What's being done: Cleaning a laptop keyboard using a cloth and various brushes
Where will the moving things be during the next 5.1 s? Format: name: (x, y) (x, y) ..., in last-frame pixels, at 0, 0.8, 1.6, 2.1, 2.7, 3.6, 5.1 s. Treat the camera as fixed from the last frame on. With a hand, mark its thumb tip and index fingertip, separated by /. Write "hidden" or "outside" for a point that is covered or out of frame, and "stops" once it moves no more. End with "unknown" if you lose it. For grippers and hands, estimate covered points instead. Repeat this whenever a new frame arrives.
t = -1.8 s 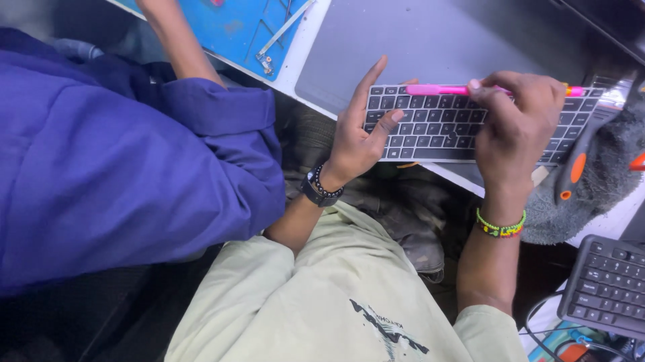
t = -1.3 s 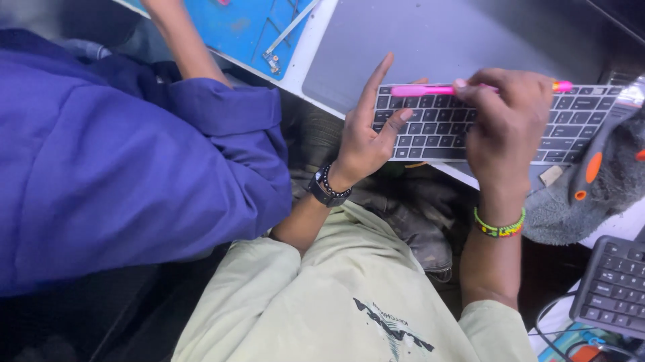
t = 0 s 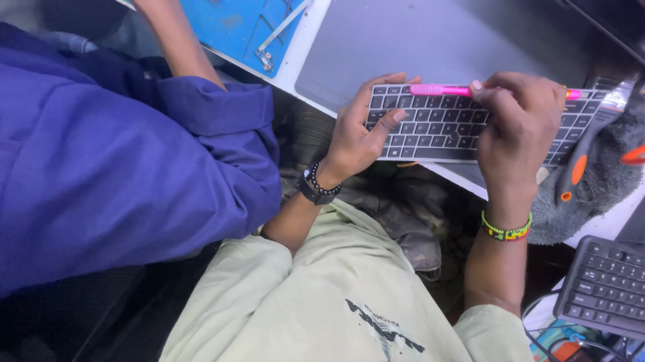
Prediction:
silver laptop keyboard with black keys: (482, 126) (484, 125) (482, 130) (484, 130) (486, 128) (464, 129) (462, 125)
pink toothbrush: (494, 93) (498, 88) (572, 97) (592, 101) (594, 100) (615, 112) outside
left hand: (405, 110)/(403, 79) (407, 113)/(402, 83) (408, 113)/(404, 86) (406, 116)/(399, 86) (407, 117)/(399, 86) (387, 113)/(375, 69) (380, 116)/(366, 70)
right hand: (482, 82)/(475, 94) (495, 78)/(480, 90) (552, 84)/(543, 96) (577, 87)/(567, 100) (583, 82)/(578, 100) (607, 101)/(602, 111) outside

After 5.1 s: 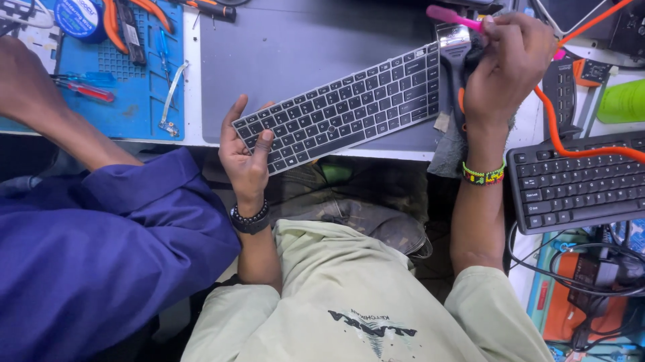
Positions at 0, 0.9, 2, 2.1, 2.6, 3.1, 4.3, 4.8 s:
pink toothbrush: (494, 30) (366, 98) (351, 92) (346, 94) (350, 88) (389, 78) (383, 65) (401, 72)
left hand: (269, 130)/(242, 100) (277, 130)/(228, 93) (283, 130)/(254, 97) (285, 130)/(258, 99) (285, 128)/(261, 98) (286, 129)/(264, 99) (289, 131)/(266, 106) (289, 130)/(266, 106)
right hand: (497, 28)/(486, 38) (361, 89)/(359, 96) (334, 86)/(342, 100) (327, 88)/(335, 102) (330, 85)/(338, 96) (370, 72)/(375, 85) (366, 57)/(373, 70) (390, 63)/(385, 75)

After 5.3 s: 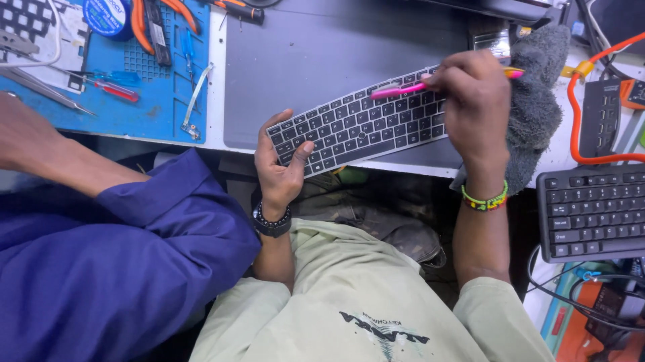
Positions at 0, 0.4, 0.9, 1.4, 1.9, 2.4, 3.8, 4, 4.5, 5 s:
silver laptop keyboard with black keys: (371, 121) (369, 119) (368, 119) (370, 134) (380, 172) (388, 151) (396, 147) (398, 147) (403, 151) (400, 152)
pink toothbrush: (445, 83) (470, 76) (472, 77) (412, 154) (402, 173) (399, 198) (388, 202) (389, 208) (384, 194) (376, 171)
left hand: (308, 141)/(287, 115) (307, 142)/(285, 114) (304, 142)/(281, 113) (315, 176)/(289, 159) (360, 203)/(341, 147) (368, 189)/(344, 150) (378, 193)/(353, 140) stops
right hand: (439, 72)/(429, 82) (464, 70)/(454, 76) (465, 72)/(458, 75) (423, 154)/(424, 133) (406, 176)/(409, 160) (401, 209)/(401, 188) (388, 209)/(386, 205) (392, 218)/(386, 212) (387, 202)/(381, 196) (377, 182)/(373, 178)

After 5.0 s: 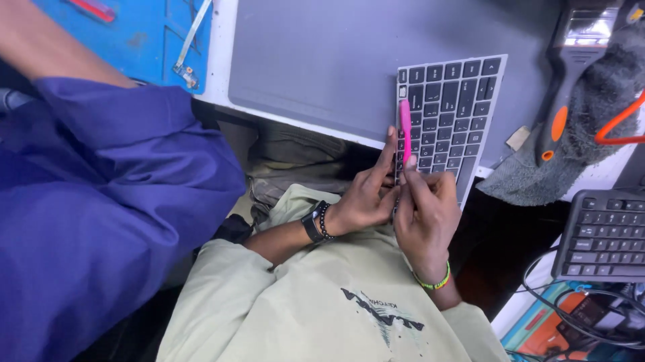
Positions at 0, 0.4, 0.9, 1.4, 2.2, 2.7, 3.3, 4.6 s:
silver laptop keyboard with black keys: (441, 146) (436, 152) (437, 149) (435, 151) (435, 152) (434, 154) (435, 154) (436, 163)
pink toothbrush: (408, 163) (405, 155) (446, 153) (428, 128) (432, 109) (436, 114) (435, 133) (431, 139)
left hand: (402, 187)/(394, 126) (399, 188)/(391, 123) (407, 189)/(392, 122) (409, 169)/(394, 107) (408, 168)/(393, 110) (409, 168)/(392, 108) (409, 167)/(390, 109) (414, 166)/(401, 102)
right hand: (407, 176)/(403, 170) (406, 166)/(402, 163) (445, 163)/(449, 155) (425, 145)/(426, 140) (433, 130)/(428, 120) (435, 133)/(430, 123) (433, 150)/(427, 136) (433, 164)/(432, 136)

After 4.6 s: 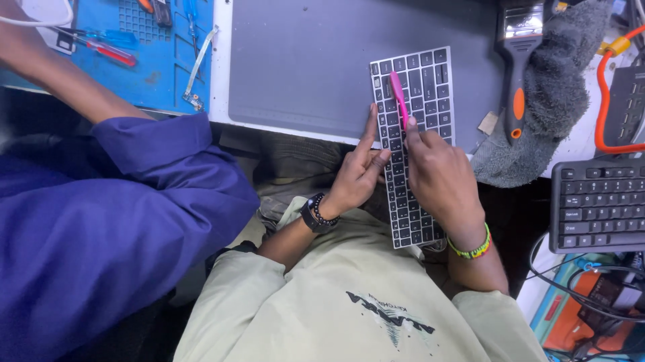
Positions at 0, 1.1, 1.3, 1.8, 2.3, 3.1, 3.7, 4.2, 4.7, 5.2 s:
silver laptop keyboard with black keys: (414, 149) (416, 145) (416, 144) (428, 107) (425, 107) (426, 109) (423, 110) (427, 107) (419, 117) (403, 91)
pink toothbrush: (407, 129) (416, 189) (419, 173) (436, 159) (422, 149) (431, 190) (421, 166) (424, 173) (455, 206) (452, 211)
left hand: (396, 154)/(375, 100) (385, 149)/(371, 107) (383, 143)/(371, 102) (414, 123)/(398, 75) (409, 156)/(404, 84) (411, 152)/(404, 94) (410, 149)/(403, 91) (411, 147)/(405, 88) (403, 189)/(396, 159) (377, 147)/(380, 138)
right hand: (412, 150)/(408, 126) (420, 211)/(415, 187) (425, 198)/(418, 173) (434, 175)/(430, 162) (422, 167)/(420, 150) (432, 209)/(430, 186) (425, 192)/(426, 158) (430, 200)/(426, 173) (453, 217)/(454, 206) (450, 215)/(451, 210)

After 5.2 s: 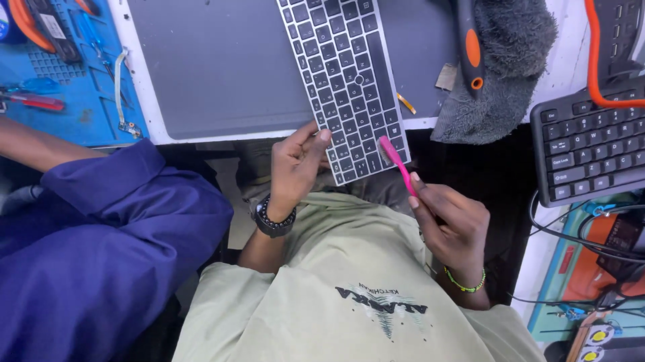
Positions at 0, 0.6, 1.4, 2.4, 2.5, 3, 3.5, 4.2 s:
silver laptop keyboard with black keys: (338, 66) (324, 67) (328, 66) (328, 67) (330, 66) (328, 67) (337, 58) (346, 71)
pink toothbrush: (411, 188) (367, 144) (375, 161) (370, 158) (369, 150) (375, 164) (388, 181) (382, 197)
left hand: (324, 134)/(328, 122) (335, 133)/(317, 96) (350, 133)/(312, 64) (351, 132)/(309, 63) (352, 133)/(309, 62) (340, 122)/(308, 62) (338, 93)/(308, 30) (338, 158)/(344, 139)
right hand: (411, 193)/(409, 187) (369, 157)/(368, 139) (376, 176)/(380, 167) (373, 171)/(375, 162) (371, 167)/(375, 161) (376, 176)/(379, 170) (391, 188)/(396, 182) (385, 205)/(383, 199)

